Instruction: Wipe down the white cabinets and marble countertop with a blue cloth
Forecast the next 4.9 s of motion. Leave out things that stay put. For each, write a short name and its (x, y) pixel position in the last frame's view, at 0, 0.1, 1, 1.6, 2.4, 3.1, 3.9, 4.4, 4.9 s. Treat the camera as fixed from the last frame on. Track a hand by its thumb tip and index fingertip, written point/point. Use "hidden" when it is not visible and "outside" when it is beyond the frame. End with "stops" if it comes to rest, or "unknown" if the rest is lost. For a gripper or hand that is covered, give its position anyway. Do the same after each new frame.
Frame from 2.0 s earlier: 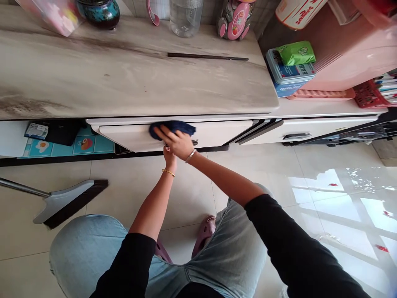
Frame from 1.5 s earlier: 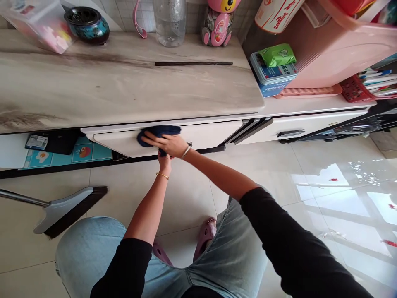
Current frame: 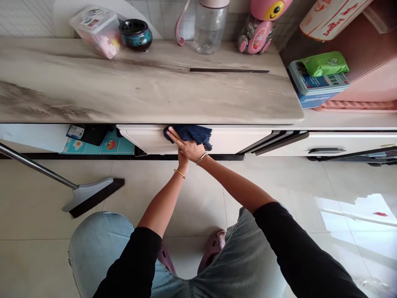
dark blue cloth: hidden hidden (172, 133) (143, 134) (130, 157) (140, 131) (136, 137) (108, 140) (132, 135)

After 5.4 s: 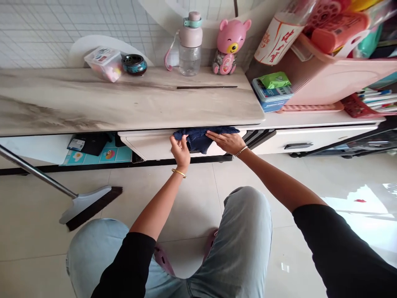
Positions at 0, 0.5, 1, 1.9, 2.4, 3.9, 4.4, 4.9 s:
dark blue cloth: (200, 137) (233, 128) (178, 127) (180, 120) (225, 126) (224, 143) (203, 162) (186, 173)
left hand: (184, 136)/(182, 137) (218, 141)/(216, 143) (165, 137)/(163, 143) (178, 135)/(177, 127) (215, 137)/(217, 137) (224, 147)/(222, 147) (201, 164)/(202, 164) (173, 167)/(170, 170)
right hand: (218, 141)/(206, 134) (244, 139)/(236, 130) (200, 137)/(183, 129) (191, 138)/(180, 125) (231, 138)/(227, 131) (227, 148)/(226, 147) (207, 164)/(206, 165) (200, 175)/(201, 174)

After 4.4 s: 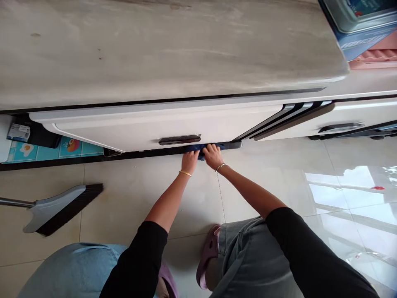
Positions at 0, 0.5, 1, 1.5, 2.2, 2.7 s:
dark blue cloth: (202, 151) (175, 176) (170, 189) (160, 180) (179, 153) (182, 151)
left hand: (198, 155)/(199, 154) (153, 170)/(150, 174) (151, 171)/(149, 173) (157, 180)/(161, 161) (153, 143)/(155, 144) (157, 143)/(156, 142)
right hand: (206, 154)/(204, 154) (197, 176)/(198, 174) (189, 179)/(192, 170) (181, 176)/(178, 177) (202, 138)/(203, 140) (201, 137)/(202, 135)

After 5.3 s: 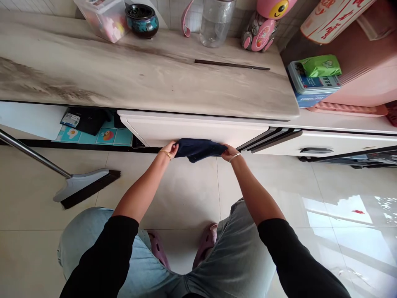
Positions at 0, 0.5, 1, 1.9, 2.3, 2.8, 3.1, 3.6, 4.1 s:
dark blue cloth: (198, 149) (200, 150) (196, 155) (197, 150) (198, 145) (183, 147) (175, 150) (165, 129) (162, 146)
left hand: (170, 138)/(172, 140) (176, 139)/(171, 140) (171, 150)/(165, 152) (176, 155)/(174, 150) (195, 149)/(200, 145) (173, 150)/(178, 145) (159, 161)/(165, 158) (164, 139)/(165, 134) (162, 153)/(163, 147)

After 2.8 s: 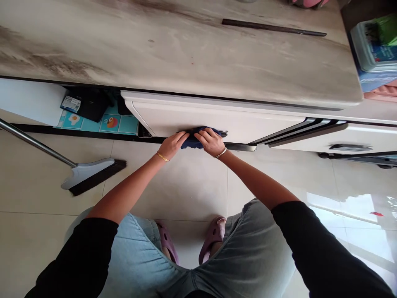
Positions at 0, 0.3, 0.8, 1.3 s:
dark blue cloth: (194, 138) (185, 142) (175, 117) (170, 136)
left hand: (183, 142)/(189, 136) (167, 153)/(173, 150) (174, 129)/(174, 123) (170, 144)/(170, 138)
right hand: (201, 140)/(194, 138) (179, 147)/(172, 148) (174, 137)/(169, 125) (170, 147)/(166, 139)

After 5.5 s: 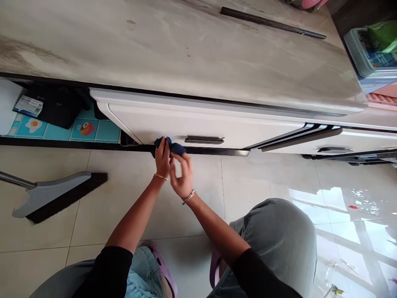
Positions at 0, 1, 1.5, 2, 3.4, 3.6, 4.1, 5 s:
dark blue cloth: hidden (190, 148) (205, 152) (248, 153) (171, 148) (192, 150) (186, 151) (193, 152)
right hand: (173, 165)/(171, 154) (198, 142)/(205, 147) (219, 149)/(221, 152) (237, 148)/(239, 146) (170, 146)/(184, 140) (178, 147)/(191, 140) (177, 154)/(183, 143) (208, 145)/(215, 143)

